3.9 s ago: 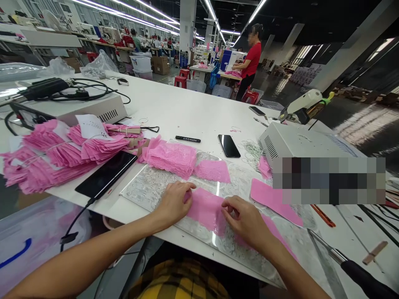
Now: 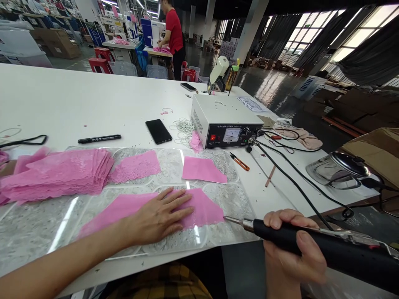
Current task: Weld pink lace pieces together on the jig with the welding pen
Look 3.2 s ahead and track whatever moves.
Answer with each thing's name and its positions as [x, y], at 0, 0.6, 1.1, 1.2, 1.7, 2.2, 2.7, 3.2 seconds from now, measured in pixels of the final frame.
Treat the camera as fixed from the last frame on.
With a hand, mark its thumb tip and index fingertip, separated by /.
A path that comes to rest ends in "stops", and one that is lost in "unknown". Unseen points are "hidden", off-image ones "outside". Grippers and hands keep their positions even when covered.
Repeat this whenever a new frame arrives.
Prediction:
black welding pen: [324, 248] [267, 255] [217, 262] [205, 264] [185, 262] [175, 266] [151, 285] [146, 272]
left hand: [182, 227]/[196, 209] [160, 227]/[180, 216] [156, 235]/[177, 224] [156, 235]/[177, 225] [156, 236]/[176, 227] [158, 235]/[176, 226] [129, 239]/[148, 230] [127, 253]/[146, 238]

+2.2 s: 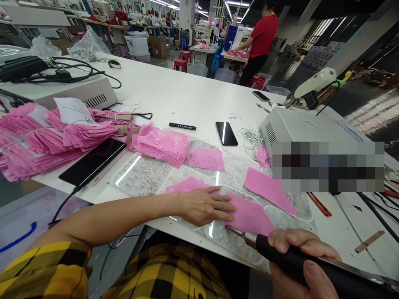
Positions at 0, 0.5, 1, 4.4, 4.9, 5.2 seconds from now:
black welding pen: [309, 266] [299, 268] [288, 258] hidden [195, 198] [192, 196]
left hand: [216, 220]/[232, 222] [202, 211]/[212, 212] [196, 220]/[209, 217] [179, 188]/[186, 187] stops
right hand: [307, 258]/[304, 253] [307, 263]/[304, 251] [289, 256]/[286, 242] unknown

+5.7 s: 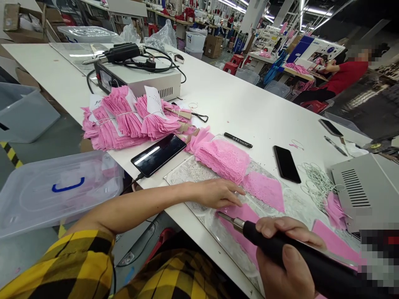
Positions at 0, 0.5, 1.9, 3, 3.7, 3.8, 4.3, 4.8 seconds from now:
black welding pen: [296, 255] [307, 253] [370, 265] [344, 257] [373, 266] [398, 279] outside outside
left hand: [235, 204]/[241, 208] [205, 206]/[219, 212] [237, 227]/[246, 221] [214, 227]/[225, 222] [212, 227]/[224, 223] [211, 227]/[224, 222] [209, 226]/[224, 222] [208, 224]/[227, 221]
right hand: [286, 242]/[293, 239] [293, 237]/[298, 227] [324, 229]/[333, 225] [316, 232]/[320, 227] [338, 239]/[343, 235] [357, 247]/[363, 243] [350, 245]/[356, 242] [374, 262]/[379, 257]

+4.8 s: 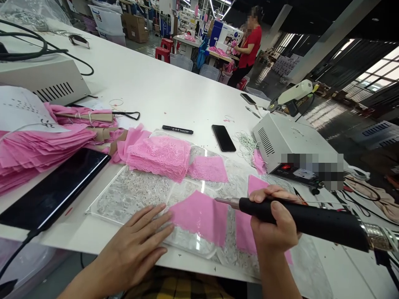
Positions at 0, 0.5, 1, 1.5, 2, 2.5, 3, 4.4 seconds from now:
black welding pen: [302, 220] [323, 230] [334, 241] [334, 239] [326, 237] [332, 249] [330, 249] [366, 252]
left hand: [160, 240]/[176, 227] [161, 240]/[177, 226] [160, 239]/[178, 225] [159, 239]/[177, 224] [159, 240]/[177, 225] [159, 240]/[178, 226] [159, 239]/[178, 226] [219, 248]/[234, 241]
right hand: [272, 204]/[274, 199] [287, 212]/[289, 205] [301, 222]/[303, 213] [304, 221]/[303, 213] [293, 217]/[296, 213] [306, 234]/[306, 224] [302, 233]/[302, 225] [333, 232]/[335, 223]

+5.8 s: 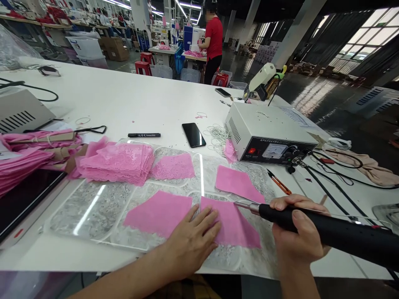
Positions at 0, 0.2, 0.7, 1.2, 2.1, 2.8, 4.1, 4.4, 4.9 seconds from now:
black welding pen: [318, 228] [305, 224] [265, 211] [272, 218] [270, 235] [307, 231] [308, 226] [354, 260] [350, 255]
left hand: [218, 243]/[222, 225] [213, 250]/[217, 231] [206, 259]/[210, 241] [204, 265]/[209, 249] [203, 269]/[210, 254] [202, 262]/[209, 249] [201, 260]/[210, 249] [200, 257]/[214, 249] [200, 256]/[213, 248]
right hand: [296, 215]/[299, 210] [287, 213]/[290, 205] [242, 198]/[245, 192] [253, 209]/[253, 200] [251, 225]/[253, 220] [281, 215]/[285, 208] [278, 208]/[283, 205] [322, 234]/[324, 226] [315, 233]/[321, 226]

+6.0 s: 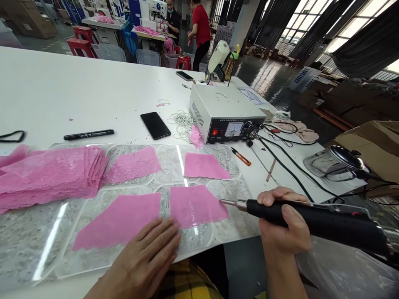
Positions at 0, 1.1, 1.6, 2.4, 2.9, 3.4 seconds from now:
black welding pen: [309, 221] hidden hidden [239, 250] hidden hidden
pink lace piece: [120, 221] [120, 221] [120, 221] [126, 235] [128, 234] [52, 155]
pink lace piece: [196, 207] [196, 207] [182, 201] [127, 231] [129, 230] [57, 150]
left hand: [172, 251]/[186, 238] [208, 258]/[209, 252] [211, 206]/[210, 201] [86, 245]/[89, 240] [82, 259]/[84, 257] outside/[3, 166]

